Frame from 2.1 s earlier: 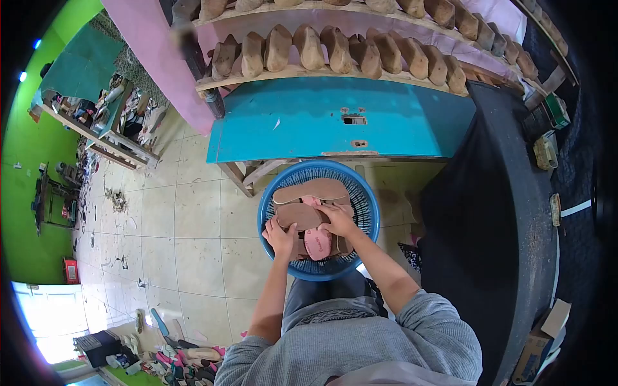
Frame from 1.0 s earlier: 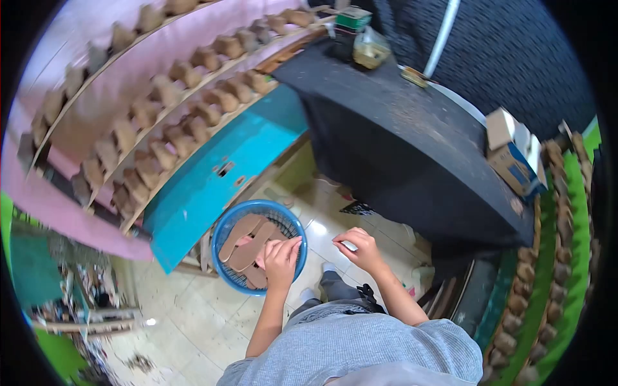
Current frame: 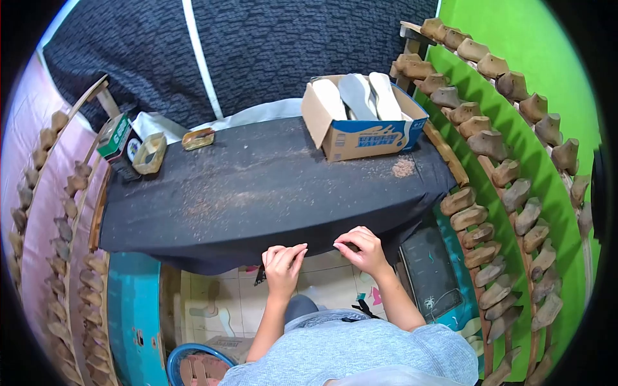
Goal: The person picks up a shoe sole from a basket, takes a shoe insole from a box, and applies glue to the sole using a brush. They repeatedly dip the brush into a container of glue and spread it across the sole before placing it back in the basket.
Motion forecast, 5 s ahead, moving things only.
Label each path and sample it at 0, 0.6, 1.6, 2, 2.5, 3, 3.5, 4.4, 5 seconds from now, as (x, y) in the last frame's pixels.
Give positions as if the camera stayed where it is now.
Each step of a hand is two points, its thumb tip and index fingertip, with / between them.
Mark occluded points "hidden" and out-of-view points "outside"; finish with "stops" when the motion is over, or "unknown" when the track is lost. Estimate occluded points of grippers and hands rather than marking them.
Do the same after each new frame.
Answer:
cream and brown shoe sole: (385, 97) (385, 97) (386, 85) (373, 67) (271, 135) (186, 169) (188, 170) (188, 176) (172, 185)
left hand: (304, 252)/(303, 246) (345, 136)/(344, 129) (370, 119)/(369, 114) (354, 122)/(354, 117) (281, 166)/(284, 149) (197, 192)/(195, 181) (192, 178)/(185, 176) (185, 175)/(180, 170) (167, 182)/(166, 181)
right hand: (337, 245)/(340, 241) (369, 127)/(373, 125) (380, 107)/(387, 90) (371, 101)/(378, 76) (299, 164)/(285, 142) (211, 197)/(200, 176) (208, 165)/(208, 155) (198, 163)/(201, 153) (208, 132)/(218, 129)

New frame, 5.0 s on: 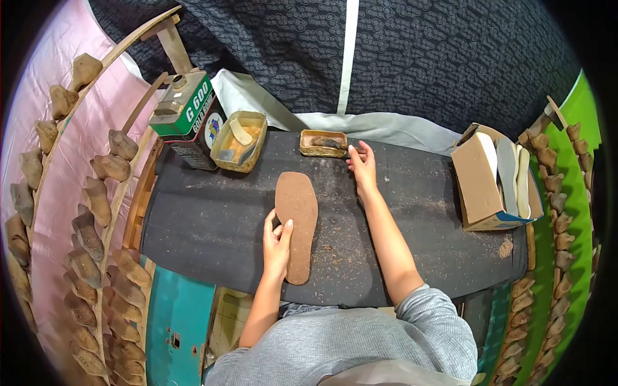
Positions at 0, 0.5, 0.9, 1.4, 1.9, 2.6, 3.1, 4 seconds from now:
cream and brown shoe sole: (297, 226) (294, 222) (294, 222) (294, 223) (292, 222) (306, 214) (307, 222) (301, 221)
glue brush with red handle: (333, 145) (328, 142) (349, 133) (332, 132) (340, 133) (332, 171) (340, 186) (329, 203)
left hand: (290, 221)/(278, 208) (288, 218)/(276, 205) (288, 219)/(275, 206) (289, 220)/(277, 206) (285, 219)/(275, 207) (299, 219)/(286, 197) (300, 231)/(286, 206) (295, 230)/(279, 205)
right hand: (350, 147)/(358, 143) (337, 130)/(337, 131) (356, 123)/(358, 124) (327, 128)/(332, 124) (346, 122)/(348, 122) (364, 174)/(355, 170) (368, 195)/(364, 189) (325, 230)/(343, 211)

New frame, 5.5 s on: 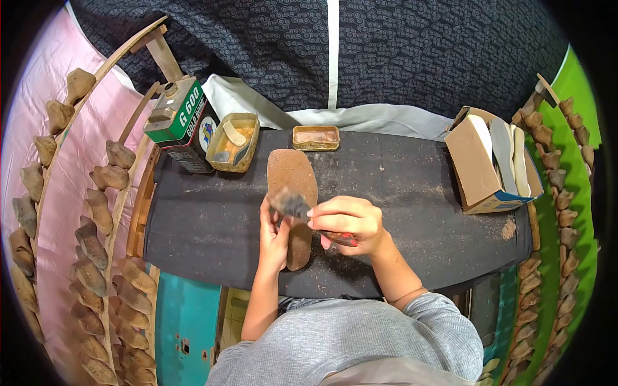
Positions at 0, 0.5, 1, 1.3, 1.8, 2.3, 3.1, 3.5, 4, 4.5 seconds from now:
cream and brown shoe sole: (295, 207) (294, 206) (295, 204) (288, 203) (290, 205) (293, 205) (288, 205) (282, 210) (294, 204) (295, 204)
glue brush with red handle: (311, 216) (306, 212) (324, 184) (318, 216) (318, 199) (317, 189) (327, 133) (308, 131) (335, 131) (335, 132)
left hand: (290, 214)/(274, 191) (287, 211)/(270, 187) (289, 211)/(272, 183) (274, 207)/(257, 186) (277, 210)/(266, 184) (285, 214)/(274, 185) (278, 208)/(267, 187) (272, 213)/(262, 194) (285, 207)/(275, 188) (286, 205)/(276, 187)
right hand: (314, 243)/(312, 223) (310, 242)/(307, 224) (321, 211)/(325, 197) (319, 239)/(319, 221) (317, 224)/(319, 209) (316, 212)/(318, 198) (340, 137)/(331, 128) (310, 129)/(310, 126) (335, 129)/(336, 127) (335, 130)/(337, 126)

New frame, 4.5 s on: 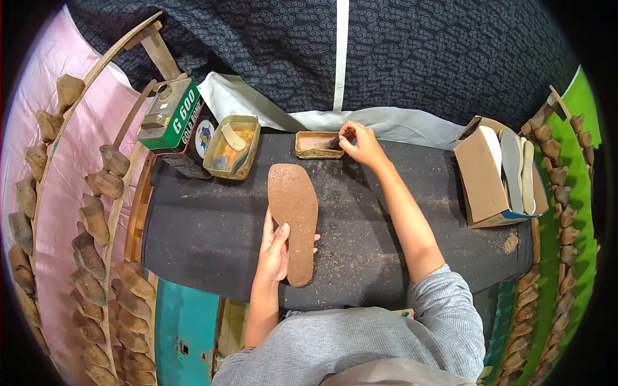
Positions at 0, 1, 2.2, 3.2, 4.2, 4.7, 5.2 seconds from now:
cream and brown shoe sole: (296, 222) (289, 218) (283, 235) (284, 229) (274, 222) stops
glue brush with red handle: (341, 141) (336, 187) (332, 225) (329, 245) (315, 267) (308, 259) (308, 265)
left hand: (287, 225)/(277, 202) (278, 226)/(267, 200) (270, 246)/(255, 212) (263, 235)/(258, 206) (252, 233)/(245, 206) (255, 236)/(245, 208) (251, 236)/(240, 208)
right hand: (341, 139)/(343, 135) (348, 204)/(349, 192) (341, 243)/(346, 234) (336, 255)/(339, 247) (318, 286)/(314, 275) (314, 284)/(313, 274) (317, 289)/(314, 278)

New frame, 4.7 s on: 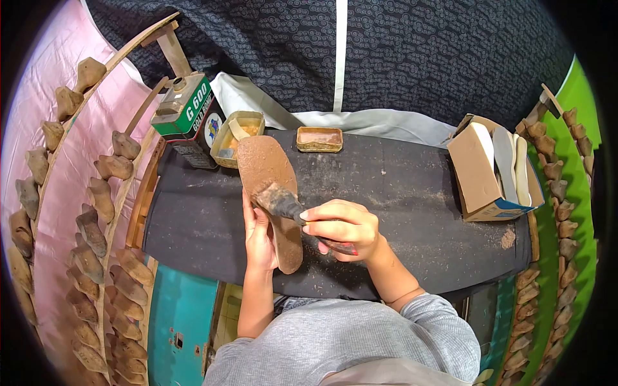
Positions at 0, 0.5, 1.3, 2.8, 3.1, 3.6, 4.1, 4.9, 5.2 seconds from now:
cream and brown shoe sole: (275, 200) (272, 199) (265, 193) (242, 186) (235, 184) (244, 186) (246, 187) (275, 195) (266, 193)
glue brush with red handle: (304, 217) (304, 224) (307, 223) (307, 248) (306, 252) (304, 244) (318, 249) (316, 183) (317, 216)
left hand: (256, 208)/(248, 184) (253, 207)/(244, 184) (242, 200)/(233, 183) (221, 194)/(219, 175) (214, 193)/(211, 174) (223, 195)/(222, 177) (225, 194)/(225, 176) (256, 202)/(262, 183) (243, 199)/(245, 183)
right hand: (309, 244)/(308, 229) (312, 250)/(309, 234) (312, 247)/(310, 231) (319, 265)/(305, 252) (315, 265)/(305, 253) (315, 259)/(304, 247) (333, 256)/(320, 251) (322, 196)/(320, 181) (323, 230)/(317, 216)

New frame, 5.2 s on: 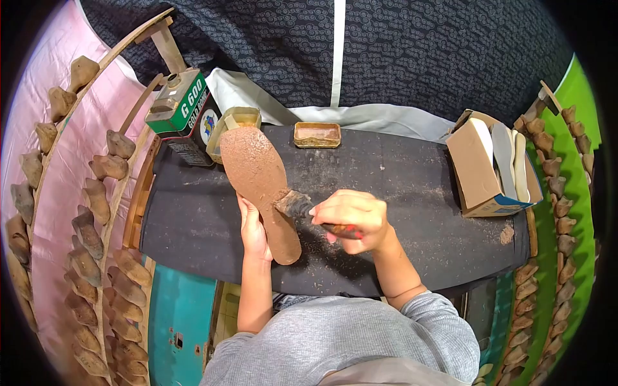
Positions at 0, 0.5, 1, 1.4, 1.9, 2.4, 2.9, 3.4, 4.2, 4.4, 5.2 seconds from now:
cream and brown shoe sole: (264, 191) (270, 195) (274, 194) (271, 193) (267, 192) (267, 192) (265, 193) (269, 188) (272, 191) (268, 188) (244, 188)
glue brush with red handle: (318, 214) (318, 187) (325, 199) (315, 223) (316, 210) (315, 209) (315, 209) (324, 210) (312, 229) (313, 209) (301, 240)
left hand: (240, 197)/(242, 181) (250, 201)/(254, 183) (252, 201)/(258, 182) (244, 196)/(247, 179) (244, 195)/(247, 177) (242, 195)/(245, 175) (243, 197)/(248, 177) (241, 194)/(240, 174) (250, 196)/(253, 177) (242, 193)/(246, 176) (222, 196)/(219, 179)
right hand: (324, 228)/(318, 215) (319, 209)/(320, 192) (330, 215)/(326, 204) (320, 238)/(316, 225) (326, 224)/(319, 210) (320, 225)/(315, 209) (324, 226)/(315, 214) (327, 226)/(327, 214) (334, 238)/(313, 230) (324, 228)/(312, 214) (310, 256)/(301, 244)

